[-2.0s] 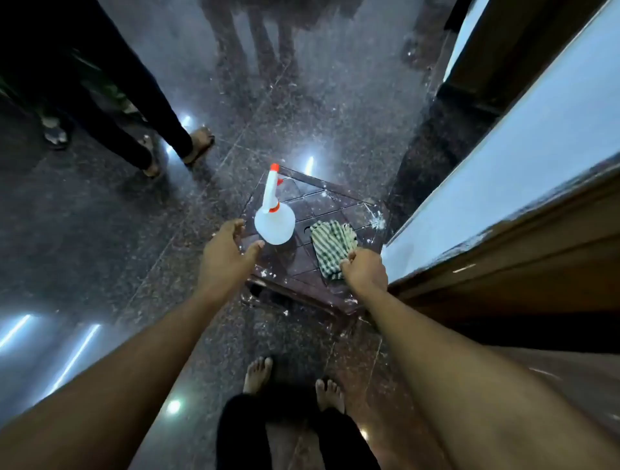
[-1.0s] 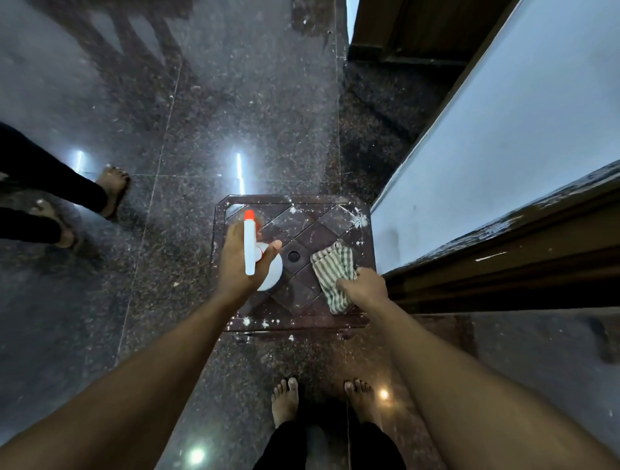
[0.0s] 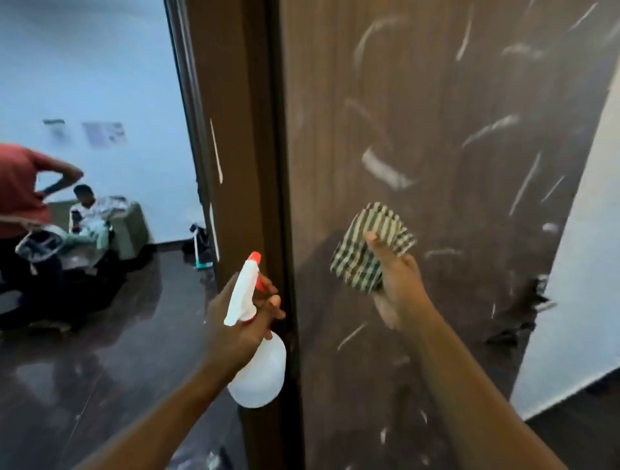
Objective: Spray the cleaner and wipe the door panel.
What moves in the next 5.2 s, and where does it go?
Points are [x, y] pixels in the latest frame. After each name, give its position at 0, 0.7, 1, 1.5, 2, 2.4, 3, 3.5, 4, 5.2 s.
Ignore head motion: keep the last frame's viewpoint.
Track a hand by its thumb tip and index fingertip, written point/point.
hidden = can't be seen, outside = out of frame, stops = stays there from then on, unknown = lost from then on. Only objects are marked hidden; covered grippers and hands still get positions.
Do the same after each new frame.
white spray bottle with red nozzle: [256, 347] outside outside outside outside outside outside outside outside outside
green checkered cloth: [369, 246] outside outside outside outside outside outside outside outside outside
left hand: [279, 297]/[272, 263] outside outside outside outside outside outside outside outside outside
right hand: [364, 239]/[362, 234] outside outside outside outside outside outside outside outside outside

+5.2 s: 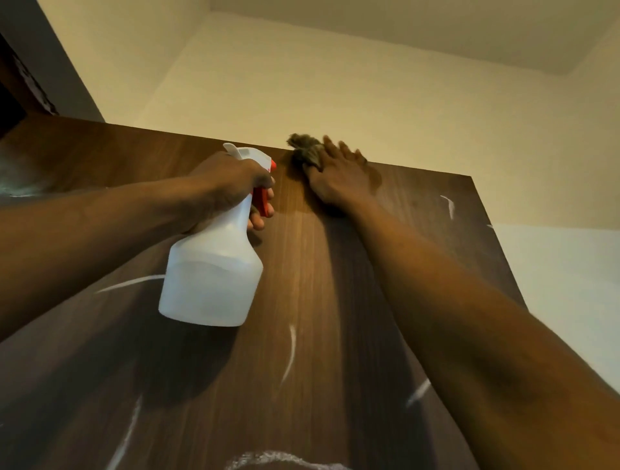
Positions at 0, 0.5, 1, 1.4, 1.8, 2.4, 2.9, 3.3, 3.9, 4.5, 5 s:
white spray bottle with red nozzle: [219, 250] [275, 250] [333, 274] [365, 296] [364, 380] [306, 395] [186, 384] [102, 406] outside outside outside
green checkered cloth: [307, 151] [386, 160] [440, 175] [437, 214] [451, 241] [389, 258] [331, 238] [336, 213] [279, 206] [224, 211] [166, 229]
left hand: [273, 178]/[273, 201] [328, 178]/[327, 200] [384, 201]/[378, 220] [415, 217]/[413, 236] [417, 273]/[386, 278] [355, 259]/[356, 289] [263, 246]/[263, 273] [204, 253]/[202, 284] [79, 249]/[84, 286] outside outside
right hand: [308, 164]/[315, 142] [388, 173]/[396, 153] [442, 186]/[444, 169] [441, 230]/[441, 199] [455, 259]/[459, 223] [397, 280]/[396, 236] [335, 257]/[344, 214] [337, 232]/[356, 196] [280, 228]/[300, 192] [224, 231]/[245, 194] [169, 251]/[190, 206]

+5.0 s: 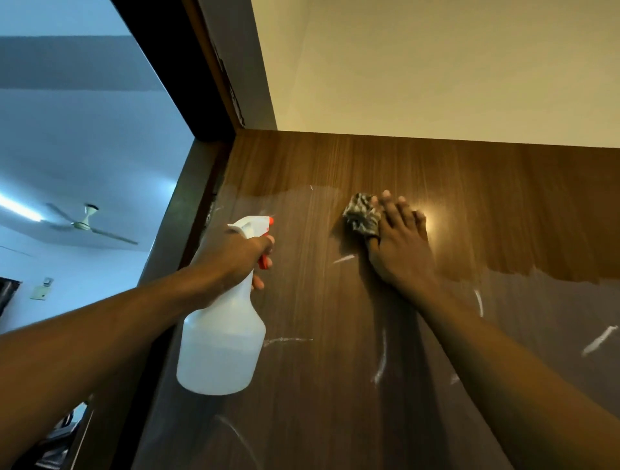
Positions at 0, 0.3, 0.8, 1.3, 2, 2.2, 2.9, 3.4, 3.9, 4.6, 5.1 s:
white spray bottle with red nozzle: [226, 317] [184, 307] [127, 312] [108, 338] [166, 361] [203, 366] [300, 412] [379, 397] [458, 413] [610, 448] outside
green checkered cloth: [364, 215] [284, 200] [244, 183] [257, 223] [289, 227] [277, 270] [345, 307] [426, 260] [524, 257] [577, 289] [610, 299]
left hand: [270, 233]/[273, 248] [229, 226]/[229, 238] [173, 230]/[174, 251] [162, 250]/[161, 270] [219, 268]/[219, 282] [251, 268]/[251, 289] [341, 311]/[327, 314] [420, 298]/[415, 314] [499, 311]/[491, 327] outside/[612, 347] outside
right hand: [370, 231]/[380, 196] [290, 215]/[295, 180] [247, 201]/[255, 168] [260, 239]/[272, 206] [292, 247]/[304, 210] [263, 294]/[264, 260] [344, 330]/[342, 284] [433, 286]/[437, 248] [527, 279]/[532, 243] [590, 314]/[583, 272] outside/[613, 283]

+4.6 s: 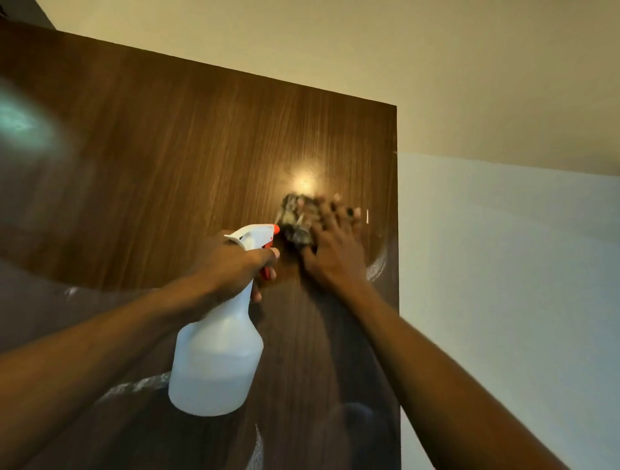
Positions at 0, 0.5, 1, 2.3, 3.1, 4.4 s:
white spray bottle with red nozzle: [223, 330] [239, 386] outside outside outside outside
green checkered cloth: [299, 219] [323, 228] [352, 281] [83, 325] [57, 304] outside
left hand: [275, 246]/[268, 257] [291, 284]/[284, 291] [265, 385]/[250, 368] outside outside outside
right hand: [303, 240]/[309, 205] [323, 252]/[331, 216] [341, 301]/[363, 263] [92, 351]/[102, 297] [56, 327]/[79, 273] outside

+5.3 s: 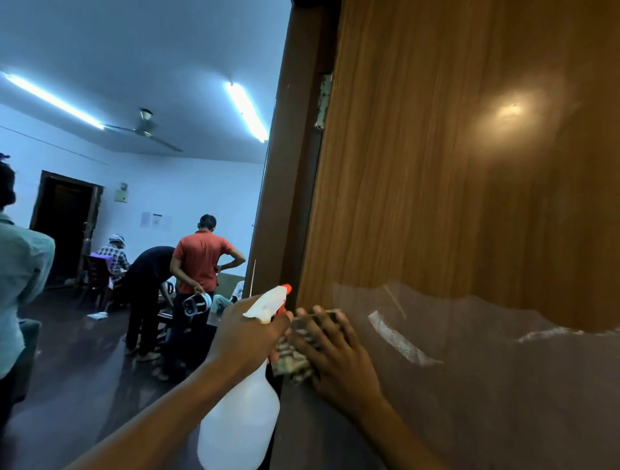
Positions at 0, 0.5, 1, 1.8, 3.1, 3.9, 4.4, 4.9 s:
white spray bottle with red nozzle: [244, 390] [276, 404] [333, 411] [462, 453] outside outside outside outside
green checkered cloth: [295, 349] [319, 329] [383, 317] [570, 361] outside outside outside outside
left hand: [287, 307]/[292, 295] [315, 323]/[312, 321] [373, 333]/[363, 326] [503, 370]/[488, 364] outside outside outside outside
right hand: [303, 365]/[293, 326] [311, 342]/[307, 308] [384, 337]/[384, 299] [565, 381]/[589, 337] outside outside outside outside

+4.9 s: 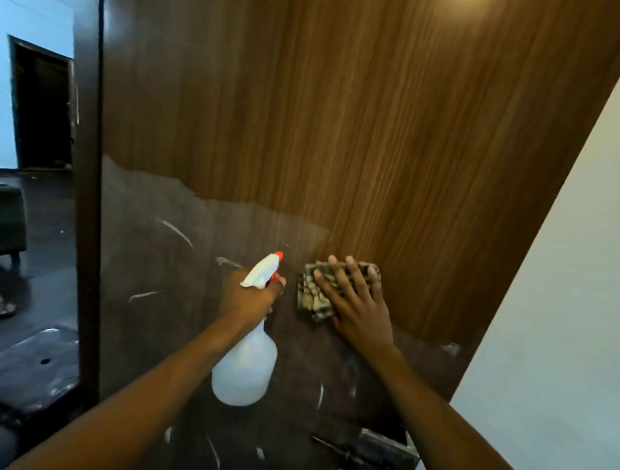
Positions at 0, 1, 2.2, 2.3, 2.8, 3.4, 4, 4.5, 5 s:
white spray bottle with red nozzle: [248, 339] [139, 288] [56, 249] [42, 246] outside outside [25, 277] [77, 289] [83, 302]
green checkered cloth: [321, 289] [209, 230] [121, 198] [121, 219] [91, 202] [101, 268] [147, 267] [183, 289] [233, 279]
left hand: [279, 275]/[275, 277] [171, 236]/[170, 239] [95, 208]/[100, 201] [84, 207]/[89, 194] [43, 214]/[46, 200] [50, 241]/[59, 231] [74, 245]/[86, 236] [125, 253]/[129, 255] [131, 264]/[137, 265]
right hand: [331, 302]/[325, 270] [211, 241]/[215, 212] [122, 210]/[119, 185] [127, 230]/[115, 203] [91, 217]/[90, 185] [101, 281]/[102, 253] [143, 276]/[166, 258] [175, 297]/[205, 285] [219, 296]/[242, 274]

